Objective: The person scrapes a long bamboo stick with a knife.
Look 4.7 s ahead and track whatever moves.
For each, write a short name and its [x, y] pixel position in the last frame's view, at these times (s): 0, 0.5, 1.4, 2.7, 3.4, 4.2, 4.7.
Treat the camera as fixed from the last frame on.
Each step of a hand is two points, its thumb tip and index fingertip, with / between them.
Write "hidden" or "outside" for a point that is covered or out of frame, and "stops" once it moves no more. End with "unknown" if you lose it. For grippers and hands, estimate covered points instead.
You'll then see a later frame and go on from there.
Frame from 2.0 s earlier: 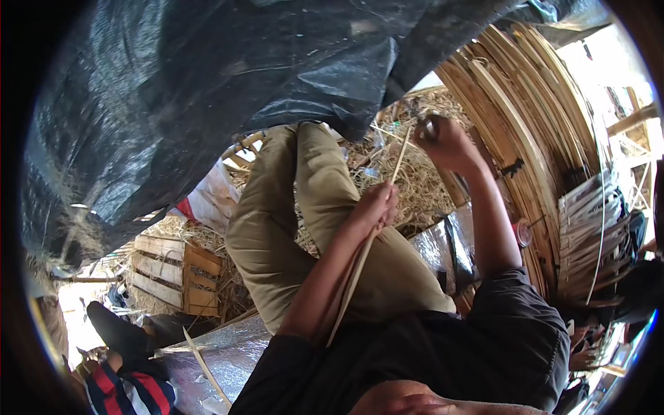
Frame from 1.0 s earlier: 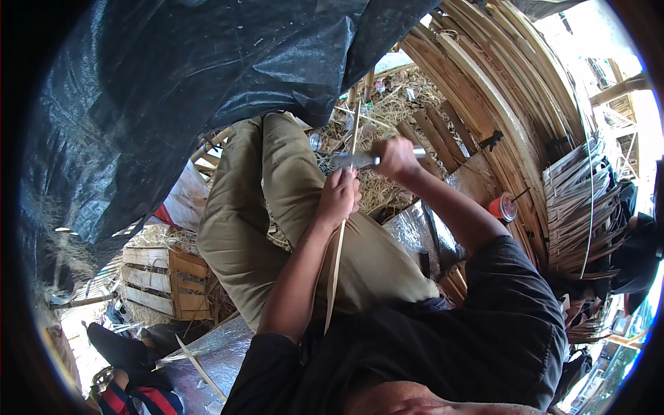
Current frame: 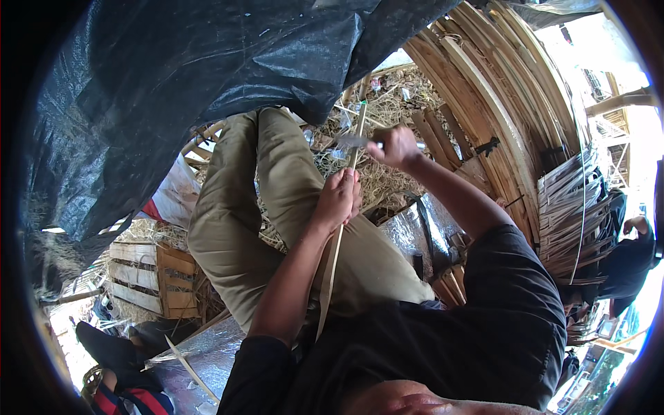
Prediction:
broad-bladed knife with metal handle: [373, 144] [398, 107] [373, 119] [388, 121] [369, 145] [374, 150] [391, 140]
right hand: [364, 144]/[381, 141] [398, 113]/[405, 126] [377, 114]/[396, 138] [388, 115]/[402, 142] [366, 144]/[389, 164] [369, 149]/[391, 170] [376, 137]/[391, 165]

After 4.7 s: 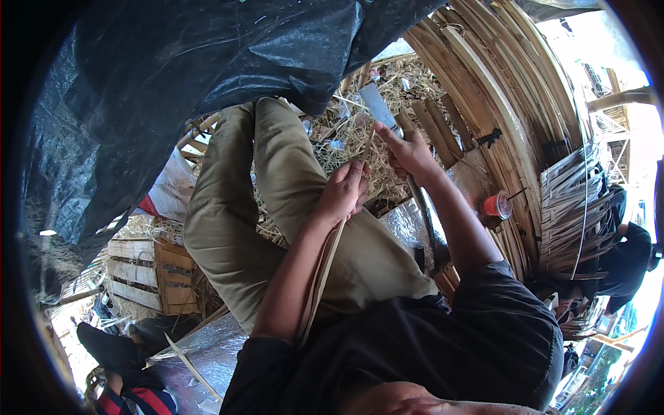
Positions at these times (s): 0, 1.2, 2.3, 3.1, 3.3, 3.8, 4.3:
long thin bamboo stick: [343, 220] [362, 211] [357, 203] stops
broad-bladed knife with metal handle: [394, 130] [427, 103] [405, 109] [400, 114] [393, 120] [388, 121] [385, 126]
left hand: [359, 162]/[368, 174] [374, 175]/[380, 191] [367, 176]/[368, 193] [367, 175]/[369, 192] [360, 173]/[369, 185] [363, 172]/[370, 182] [365, 172]/[372, 180]
right hand: [379, 126]/[394, 155] [409, 104]/[412, 114] [409, 108]/[425, 108] [407, 109]/[417, 129] [395, 114]/[403, 139] [393, 109]/[401, 140] [393, 116]/[400, 139]

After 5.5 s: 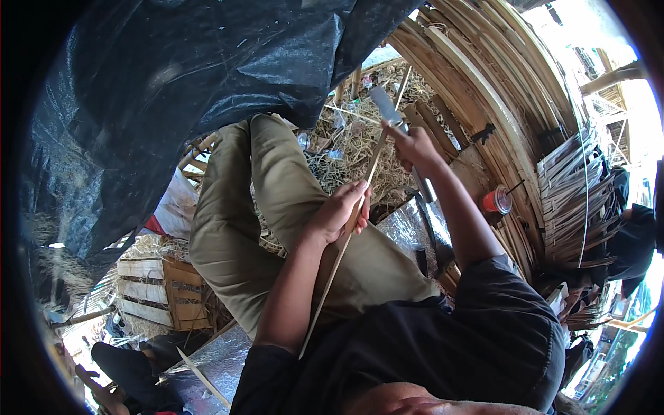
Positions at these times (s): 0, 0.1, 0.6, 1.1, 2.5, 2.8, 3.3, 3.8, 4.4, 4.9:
long thin bamboo stick: [359, 205] [359, 205] [356, 204] [345, 216] [352, 210] stops
broad-bladed knife with metal handle: [398, 123] [409, 115] [386, 145] [404, 113] [397, 105] [394, 112] [388, 118] [373, 138] [369, 143] [366, 148]
left hand: [364, 181]/[371, 196] [360, 179]/[369, 196] [363, 181]/[367, 197] [353, 175]/[361, 185] [359, 179]/[364, 195] [355, 177]/[360, 193] stops
right hand: [385, 127]/[395, 149] [396, 115]/[403, 134] [372, 155]/[400, 164] [402, 110]/[410, 142] [394, 106]/[405, 130] [398, 119]/[401, 109] [390, 112]/[402, 136] [378, 129]/[395, 147] [383, 136]/[390, 143] [371, 139]/[385, 163]

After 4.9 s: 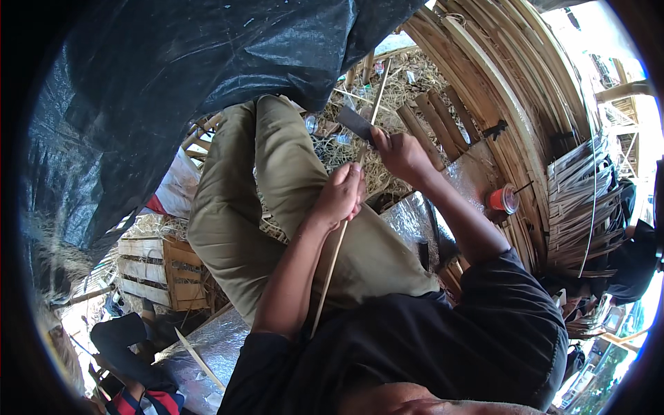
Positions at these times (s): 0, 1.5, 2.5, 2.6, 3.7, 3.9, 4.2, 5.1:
broad-bladed knife with metal handle: [373, 136] [387, 106] [397, 93] [392, 102] [400, 97] [384, 116] [395, 110] [396, 102]
right hand: [379, 127]/[393, 152] [394, 99]/[406, 121] [400, 89]/[408, 118] [396, 92]/[405, 119] [395, 101]/[409, 111] [392, 104]/[404, 120] [395, 108]/[411, 121] [388, 111]/[403, 127]

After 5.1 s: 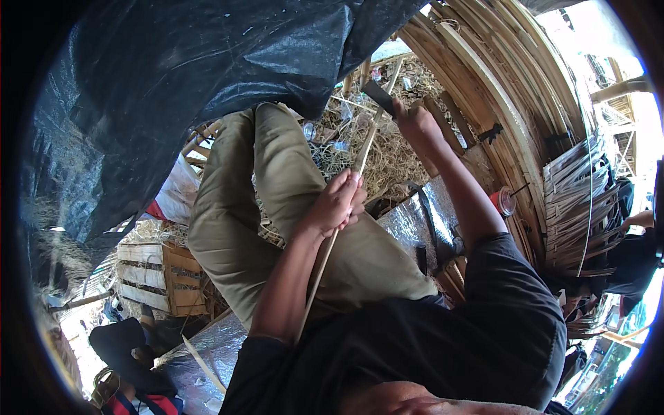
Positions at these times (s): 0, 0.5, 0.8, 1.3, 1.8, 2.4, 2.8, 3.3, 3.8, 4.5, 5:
broad-bladed knife with metal handle: [393, 108] [384, 117] [381, 125] [385, 121] [397, 140] [434, 128] [403, 112] [387, 103] [388, 101] [365, 133] [365, 147]
left hand: [360, 175]/[361, 187] [358, 175]/[360, 187] [359, 178]/[361, 190] [361, 176]/[366, 188] [368, 173]/[374, 188] [348, 162]/[356, 175] [349, 162]/[359, 174] [353, 166]/[357, 184] [340, 166]/[347, 184] [345, 163]/[352, 180] [349, 158]/[356, 175]
right hand: [385, 117]/[401, 133] [390, 107]/[402, 132] [379, 121]/[395, 143] [386, 121]/[399, 152] [399, 135]/[405, 173] [415, 129]/[432, 150] [398, 107]/[412, 129] [383, 101]/[403, 124] [379, 107]/[396, 130] [370, 122]/[386, 146] [365, 133]/[374, 162]

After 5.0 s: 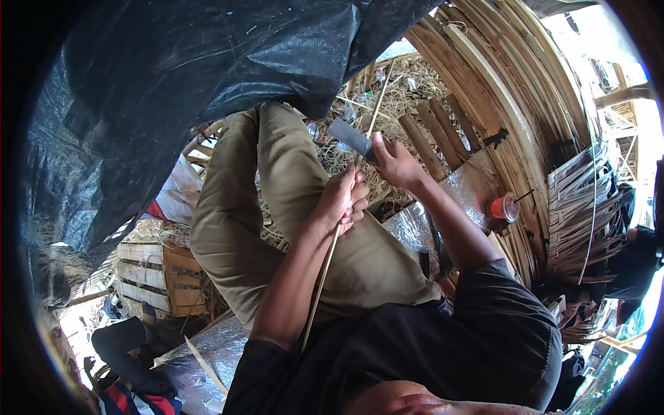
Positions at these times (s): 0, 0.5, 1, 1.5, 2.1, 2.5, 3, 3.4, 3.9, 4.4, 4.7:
broad-bladed knife with metal handle: [370, 151] [372, 160] [418, 130] [399, 102] [395, 110] [379, 130] [391, 122] [376, 144] [373, 145] [400, 131] [410, 125]
left hand: [354, 164]/[362, 181] [357, 164]/[365, 182] [357, 164]/[364, 180] [365, 168]/[369, 183] [369, 176]/[372, 190] [358, 173]/[362, 188] [358, 176]/[364, 190] [361, 178]/[366, 191] [361, 175]/[367, 189] [356, 173]/[364, 185] [356, 172]/[364, 184]
right hand: [371, 137]/[380, 167] [373, 150]/[382, 186] [423, 114]/[428, 140] [397, 105]/[411, 121] [398, 115]/[408, 116] [388, 122]/[401, 145] [387, 126]/[403, 147] [381, 135]/[395, 157] [377, 137]/[391, 160] [389, 131]/[402, 158] [412, 120]/[409, 140]

